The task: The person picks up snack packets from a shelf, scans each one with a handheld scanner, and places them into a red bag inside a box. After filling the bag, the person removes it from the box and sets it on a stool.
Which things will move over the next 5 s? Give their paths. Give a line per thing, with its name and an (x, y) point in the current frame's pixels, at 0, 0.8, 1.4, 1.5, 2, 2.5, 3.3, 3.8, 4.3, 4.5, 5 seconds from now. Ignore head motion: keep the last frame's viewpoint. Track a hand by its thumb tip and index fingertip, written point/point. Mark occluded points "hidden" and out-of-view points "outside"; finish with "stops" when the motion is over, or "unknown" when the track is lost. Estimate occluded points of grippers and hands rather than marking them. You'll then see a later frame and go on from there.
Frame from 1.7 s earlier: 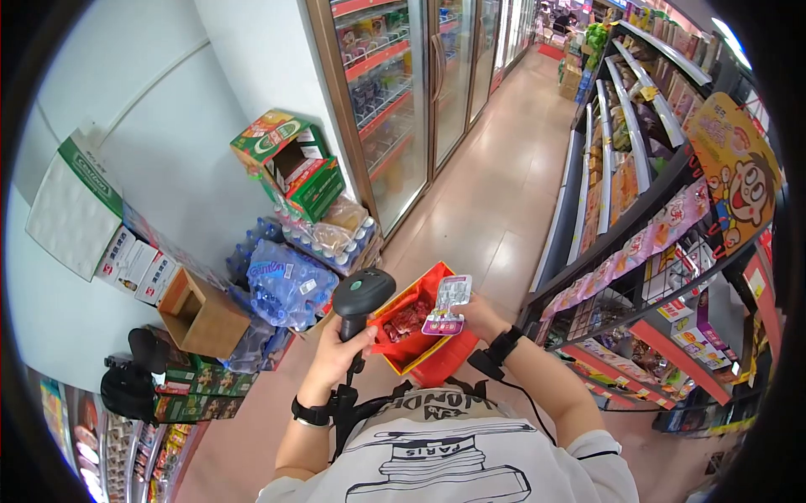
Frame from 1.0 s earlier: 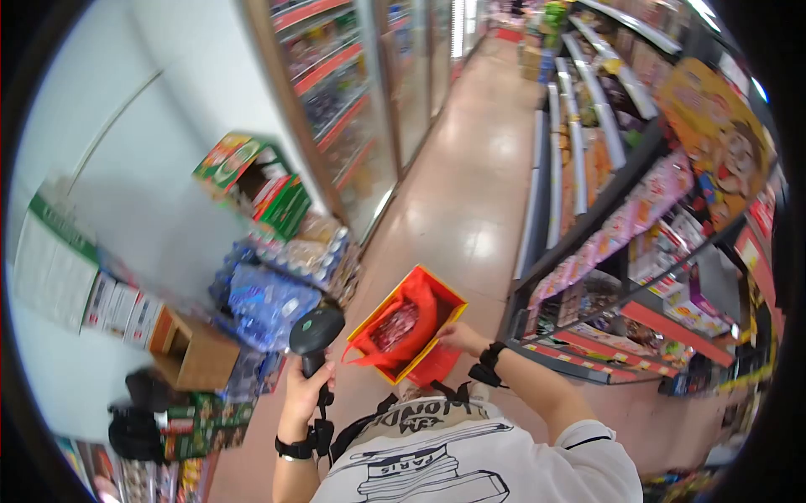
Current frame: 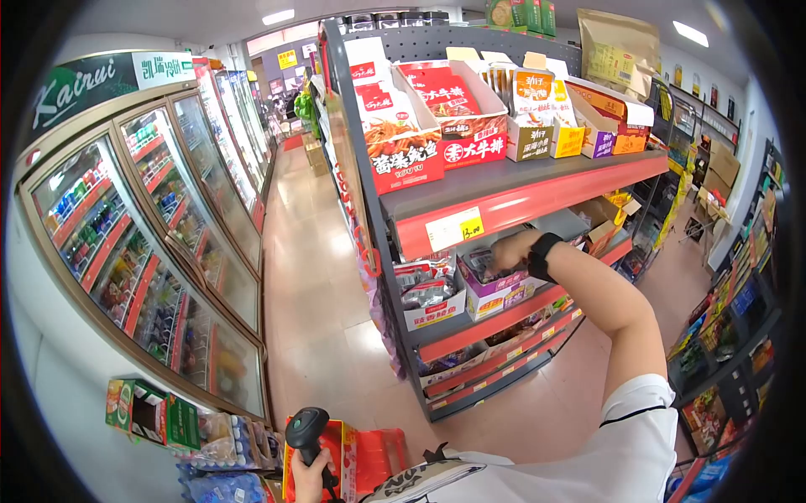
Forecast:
black handheld barcode scanner: (306, 433) (306, 433) (297, 429) (292, 434) (265, 463) (261, 476) (228, 492) outside (235, 489) (258, 462) (306, 441)
purple and silver snack packet: (480, 262) (490, 261) (418, 372) (376, 389) (293, 392) (269, 412) (271, 437) (288, 477) hidden hidden hidden
left hand: (326, 450)/(318, 441) (325, 451)/(316, 438) (315, 450)/(310, 441) (308, 454)/(303, 445) (283, 482)/(279, 475) (279, 495)/(276, 487) outside/(243, 501) outside (252, 502)/(248, 497) (275, 479)/(270, 473) (324, 461)/(319, 453)
right hand: (489, 279)/(501, 268) (498, 249)/(498, 236) (455, 360)/(434, 346) (411, 376)/(388, 367) (306, 393)/(293, 387) (280, 411)/(265, 408) (281, 424)/(273, 426) (292, 465)/(292, 464) (327, 442)/(317, 439) (373, 399)/(360, 393) (498, 262)/(492, 240)

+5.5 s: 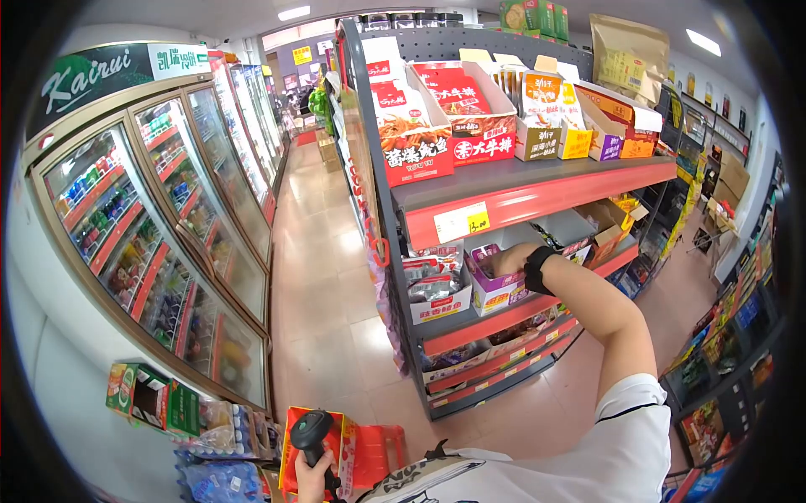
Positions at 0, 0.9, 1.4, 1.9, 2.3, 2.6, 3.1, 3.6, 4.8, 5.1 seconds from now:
black handheld barcode scanner: (311, 435) (314, 436) (313, 437) (313, 435) (321, 427) (313, 424) (282, 446) (262, 459) (221, 495) (250, 456)
purple and silver snack packet: hidden (478, 262) (482, 262) (492, 257) (519, 268) (443, 353) (309, 372) (277, 397) (291, 459) hidden
left hand: (332, 453)/(319, 436) (333, 452)/(320, 439) (333, 452)/(320, 439) (334, 455)/(321, 440) (339, 448)/(332, 438) (332, 445)/(325, 438) (302, 466)/(294, 461) (280, 478)/(274, 473) outside (266, 473)/(260, 467)
right hand: (496, 297)/(481, 273) (483, 279)/(455, 247) (461, 257)/(466, 270) (487, 242)/(483, 241) (532, 266)/(519, 256) (457, 356)/(441, 339) (318, 368)/(310, 365) (282, 391)/(276, 388) (306, 451)/(308, 451) (346, 397)/(343, 393)

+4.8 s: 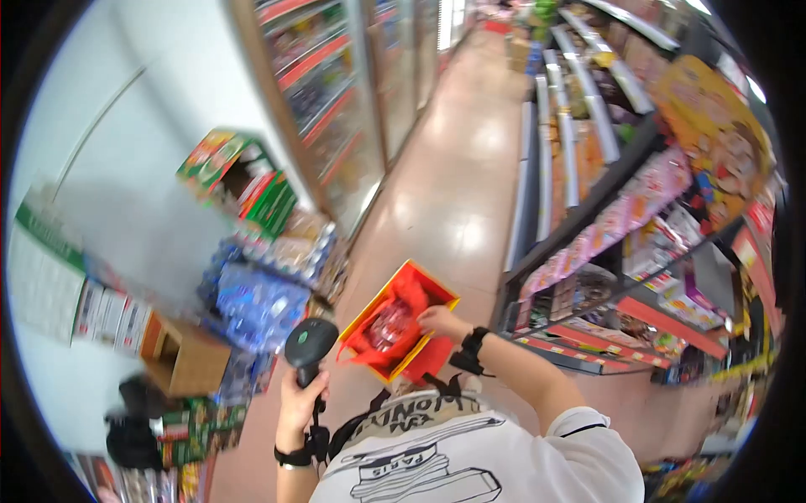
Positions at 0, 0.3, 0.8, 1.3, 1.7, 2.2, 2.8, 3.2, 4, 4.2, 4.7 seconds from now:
black handheld barcode scanner: (310, 348) (401, 317) (506, 320) (537, 335) (548, 326) (546, 322) (488, 320) (466, 324) (460, 331) (439, 332) (300, 374)
purple and silver snack packet: hidden hidden (693, 277) (693, 277) (704, 277) (739, 301) (626, 276) (532, 249) (515, 253) (503, 258) (414, 314)
left hand: (327, 374)/(320, 364) (410, 348)/(403, 336) (510, 353)/(504, 338) (548, 367)/(534, 345) (552, 356)/(544, 336) (547, 350)/(545, 332) (494, 354)/(488, 340) (473, 361)/(465, 341) (464, 366)/(458, 350) (449, 369)/(440, 354) (321, 397)/(314, 388)
right hand: (418, 323)/(417, 323) (562, 306)/(557, 300) (703, 264)/(703, 257) (693, 248)/(692, 241) (711, 254)/(711, 244) (751, 311)/(750, 316) (637, 246)/(640, 245) (545, 218)/(545, 214) (529, 221)/(526, 220) (521, 226)/(520, 226) (430, 301)/(431, 304)

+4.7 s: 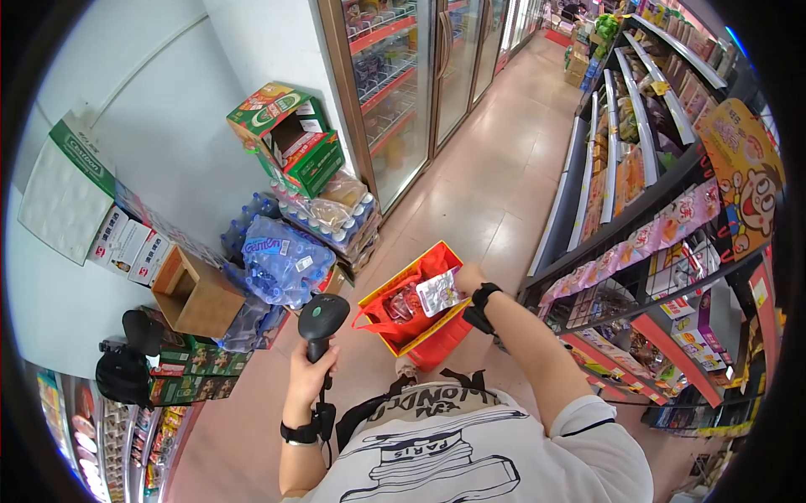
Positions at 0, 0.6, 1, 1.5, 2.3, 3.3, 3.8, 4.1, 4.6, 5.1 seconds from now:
black handheld barcode scanner: (321, 323) (298, 326) (425, 285) (550, 317) (580, 331) (544, 335) (582, 341) (589, 338) (557, 318) (530, 315)
purple and silver snack packet: (440, 292) (417, 296) hidden hidden hidden hidden hidden hidden hidden hidden
black and silver snack packet: hidden hidden hidden hidden (747, 341) (717, 325) (734, 345) (739, 368) (704, 358) (601, 286)
left hand: (338, 350)/(332, 340) (314, 351)/(310, 343) (429, 318)/(425, 302) (545, 346)/(543, 333) (577, 357)/(572, 342) (540, 359)/(535, 347) (579, 366)/(574, 353) (585, 364)/(582, 347) (552, 348)/(550, 333) (528, 347)/(526, 329)
right hand: (457, 282)/(458, 286) (430, 292)/(433, 297) (544, 320)/(541, 316) (714, 352)/(728, 338) (731, 351)/(738, 344) (715, 331)/(714, 329) (744, 345)/(740, 342) (740, 379)/(738, 371) (699, 373)/(699, 366) (600, 299)/(595, 289)

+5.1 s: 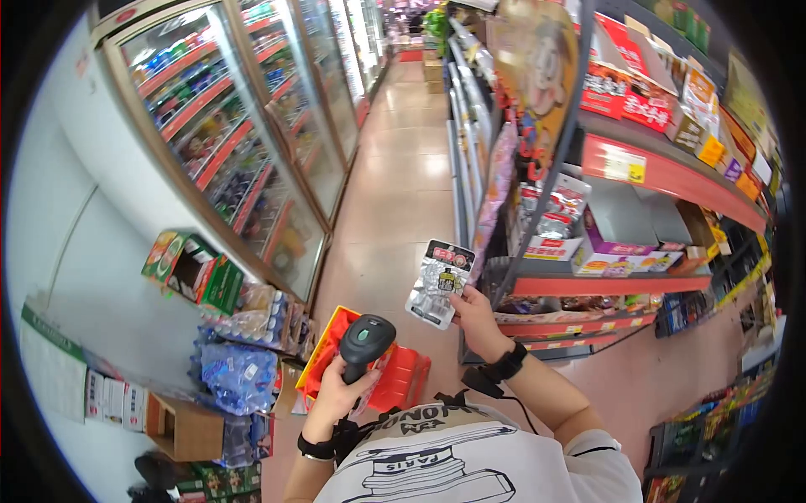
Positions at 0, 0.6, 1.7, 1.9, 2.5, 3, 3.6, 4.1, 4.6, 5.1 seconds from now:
black handheld barcode scanner: (364, 346) (330, 361) (267, 370) (251, 383) (260, 376) (378, 336) (420, 339) (430, 348) (433, 340) (383, 339)
black and silver snack packet: (440, 284) (378, 294) (336, 330) (349, 354) (333, 362) hidden hidden hidden hidden hidden
black and silver snack packet: hidden hidden hidden hidden hidden hidden (654, 220) (650, 220) (691, 244) (606, 278)
left hand: (375, 373)/(368, 359) (344, 388)/(336, 372) (280, 391)/(277, 384) (262, 401)/(259, 397) (272, 396)/(268, 391) (384, 364)/(379, 352) (431, 364)/(423, 353) (440, 371)/(431, 361) (438, 366)/(434, 353) (391, 366)/(385, 355)
right hand: (450, 295)/(442, 288) (385, 303)/(379, 293) (345, 335)/(338, 327) (355, 357)/(350, 355) (371, 366)/(370, 366) (588, 274)/(581, 269) (653, 236)/(657, 217) (656, 237)/(654, 234) (701, 251)/(695, 236) (618, 297)/(607, 275)

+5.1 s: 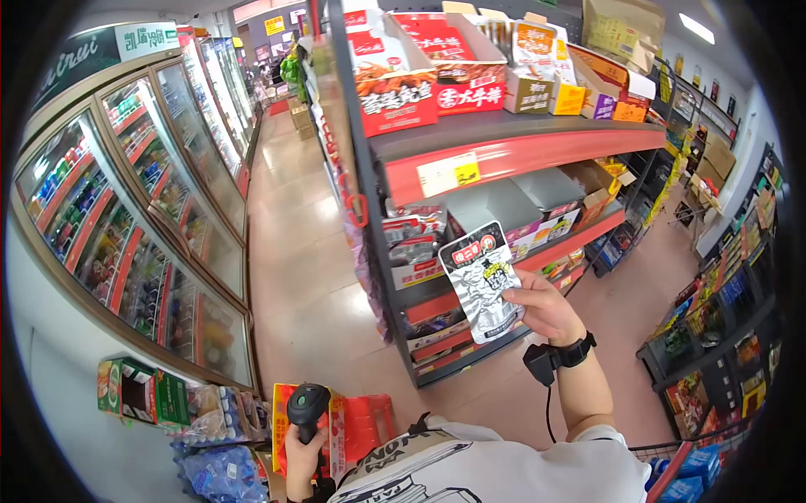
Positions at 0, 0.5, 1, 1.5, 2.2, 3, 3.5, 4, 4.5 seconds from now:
black handheld barcode scanner: (307, 409) (272, 425) (269, 438) (263, 448) (233, 463) outside (247, 446) (311, 403) (345, 397)
black and silver snack packet: (485, 282) (350, 323) (290, 368) (279, 378) (285, 398) (294, 443) hidden hidden hidden
left hand: (325, 430)/(316, 423) (293, 445)/(284, 438) (288, 458)/(280, 449) (281, 468)/(272, 457) (250, 480)/(246, 476) outside (262, 464)/(256, 458) (326, 425)/(318, 418) (362, 415)/(354, 405)
right hand: (506, 295)/(488, 277) (353, 337)/(346, 326) (294, 375)/(283, 368) (281, 383)/(273, 378) (283, 400)/(275, 398) (298, 435)/(297, 440) (358, 382)/(355, 381) (528, 219)/(522, 213) (534, 207)/(537, 190)

